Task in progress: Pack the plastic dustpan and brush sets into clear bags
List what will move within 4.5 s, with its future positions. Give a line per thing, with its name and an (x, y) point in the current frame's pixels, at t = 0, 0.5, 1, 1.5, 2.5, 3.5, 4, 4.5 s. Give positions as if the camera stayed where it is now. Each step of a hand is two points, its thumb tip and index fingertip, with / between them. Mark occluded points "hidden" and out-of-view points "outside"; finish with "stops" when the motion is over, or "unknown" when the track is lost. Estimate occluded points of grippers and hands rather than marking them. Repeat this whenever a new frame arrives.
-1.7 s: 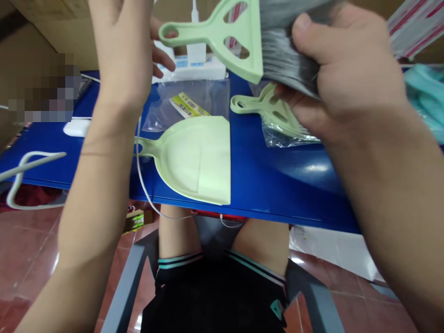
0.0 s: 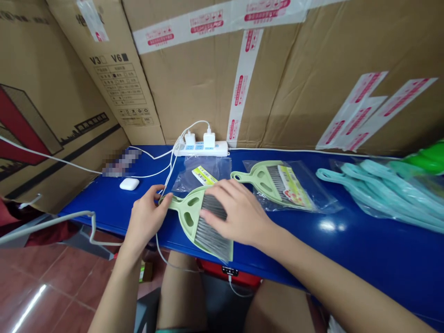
green hand brush with grey bristles: (198, 217) (199, 217) (198, 217) (198, 216) (210, 176) (176, 125) (183, 129) (213, 151)
light green dustpan: (205, 225) (204, 219) (204, 221) (203, 220) (216, 178) (182, 121) (188, 127) (219, 150)
yellow-green label card: (204, 176) (204, 176) (204, 176) (204, 176) hidden (194, 172) (235, 168) (243, 152)
left hand: (170, 192)/(164, 189) (176, 192)/(169, 191) (184, 199)/(175, 189) (188, 201)/(173, 190) (154, 184)/(151, 176) (165, 118)/(172, 116) (173, 129)/(175, 123) (205, 146)/(205, 141)
right hand: (200, 211)/(203, 196) (198, 252)/(185, 216) (194, 246)/(183, 213) (190, 253)/(182, 213) (225, 172)/(217, 170) (198, 180)/(198, 174) (222, 165)/(221, 168) (240, 139)/(240, 138)

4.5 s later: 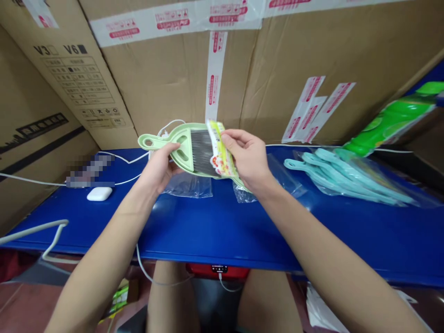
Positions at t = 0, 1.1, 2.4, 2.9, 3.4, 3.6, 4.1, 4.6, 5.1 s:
green hand brush with grey bristles: (191, 151) (202, 157) (233, 147) (230, 160) (213, 163) (211, 161) (207, 142) (214, 135) (211, 137)
light green dustpan: (196, 149) (207, 157) (239, 145) (235, 156) (219, 157) (218, 157) (214, 146) (220, 136) (217, 138)
yellow-green label card: (219, 150) (220, 162) (251, 153) (248, 162) (228, 168) (225, 167) (219, 162) (226, 151) (223, 153)
clear plastic bag: (189, 185) (189, 185) (190, 180) (187, 174) (182, 163) (181, 154) (179, 138) (179, 111) (187, 124)
left hand: (181, 145)/(182, 141) (192, 152)/(194, 147) (204, 170)/(192, 175) (188, 167)/(189, 170) (193, 163)/(193, 167) (193, 162)/(194, 165) (199, 155)/(199, 154) (186, 132)/(185, 132) (204, 151)/(202, 142)
right hand: (215, 136)/(215, 136) (214, 147)/(230, 133) (236, 151)/(236, 133) (235, 163)/(231, 146) (221, 167)/(215, 145) (219, 166)/(214, 144) (212, 156)/(214, 136) (221, 145)/(230, 121) (216, 149)/(222, 127)

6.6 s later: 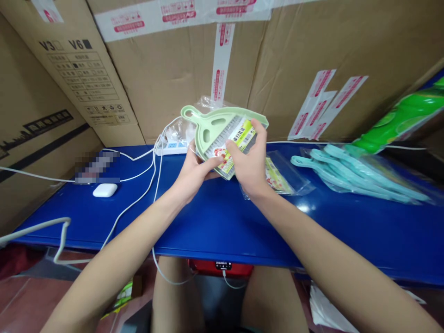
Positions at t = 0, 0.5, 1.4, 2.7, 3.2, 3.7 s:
green hand brush with grey bristles: (219, 133) (214, 138) (202, 131) (210, 143) (207, 151) (207, 147)
light green dustpan: (225, 134) (220, 138) (209, 133) (216, 141) (214, 151) (213, 147)
yellow-green label card: (234, 146) (232, 148) (219, 143) (231, 143) (225, 154) (226, 147)
clear plastic bag: (194, 123) (190, 129) (186, 127) (219, 142) (220, 152) (222, 147)
left hand: (225, 156)/(208, 133) (223, 156)/(211, 141) (210, 149)/(206, 137) (178, 143)/(182, 143) (176, 144)/(180, 145) (173, 143)/(178, 143)
right hand: (227, 142)/(247, 115) (223, 141)/(261, 121) (226, 138)/(226, 142) (238, 129)/(232, 134) (242, 143)/(243, 128) unknown

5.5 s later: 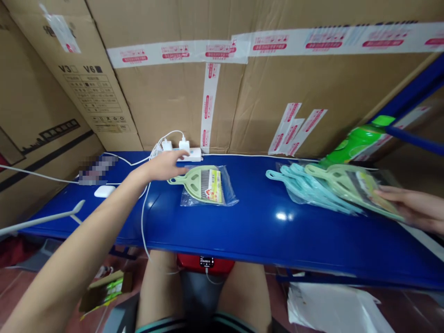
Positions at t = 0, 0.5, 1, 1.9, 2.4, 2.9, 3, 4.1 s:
clear plastic bag: hidden hidden (336, 189) (332, 189) (335, 187) (342, 196) stops
yellow-green label card: (214, 186) (214, 186) (214, 186) (214, 186) (214, 186) (214, 186) (204, 186) (203, 183)
pile of bagged teal dustpan sets: (312, 188) (317, 186) (298, 185) (291, 185) (288, 190) stops
left hand: (189, 172)/(192, 160) (284, 181)/(283, 163) (268, 179)/(276, 168) (257, 177)/(263, 169) (204, 161)/(207, 152) (177, 185)/(189, 167) (177, 186)/(189, 168) (182, 178)/(188, 161)

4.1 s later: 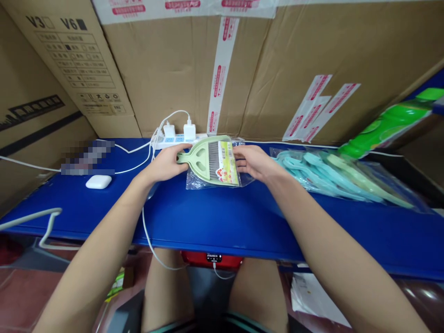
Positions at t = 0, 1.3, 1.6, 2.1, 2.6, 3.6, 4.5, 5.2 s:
green hand brush with grey bristles: (208, 161) (211, 155) (210, 157) (210, 159) (214, 157) (238, 146) (211, 169) (210, 175)
light green dustpan: (214, 162) (216, 156) (216, 158) (215, 159) (219, 158) (242, 150) (215, 169) (214, 173)
yellow-green label card: (226, 163) (228, 157) (228, 159) (228, 160) (231, 159) (255, 151) (229, 168) (247, 168)
clear plastic bag: (219, 165) (215, 157) (216, 159) (213, 161) (207, 160) (182, 162) (176, 176) (176, 176)
left hand: (188, 165)/(194, 146) (193, 149)/(181, 135) (193, 156)/(185, 136) (194, 161)/(189, 144) (192, 154)/(186, 143) (168, 165)/(161, 135) (194, 175)/(197, 160) (182, 168)/(191, 164)
right hand: (228, 154)/(220, 153) (220, 153)/(213, 145) (220, 154)/(212, 145) (222, 156)/(214, 148) (224, 154)/(217, 145) (253, 147)/(238, 144) (223, 165)/(224, 168) (244, 172)/(246, 163)

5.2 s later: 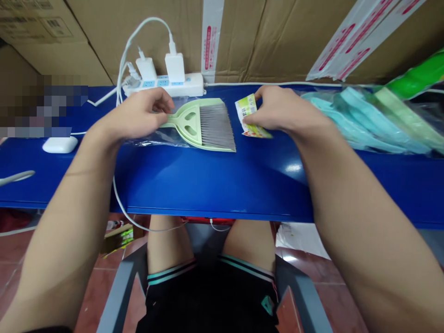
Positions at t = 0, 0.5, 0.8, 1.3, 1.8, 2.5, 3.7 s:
left hand: (163, 122)/(174, 114) (161, 118)/(161, 120) (167, 119)/(156, 130) (162, 124)/(158, 129) (162, 121)/(155, 127) (162, 123)/(158, 127) (161, 132)/(155, 133)
right hand: (247, 125)/(250, 112) (227, 104)/(225, 102) (199, 135)/(202, 122) (196, 154)/(189, 116) (176, 138)/(172, 127) (177, 137)/(175, 131) (176, 141)/(170, 131)

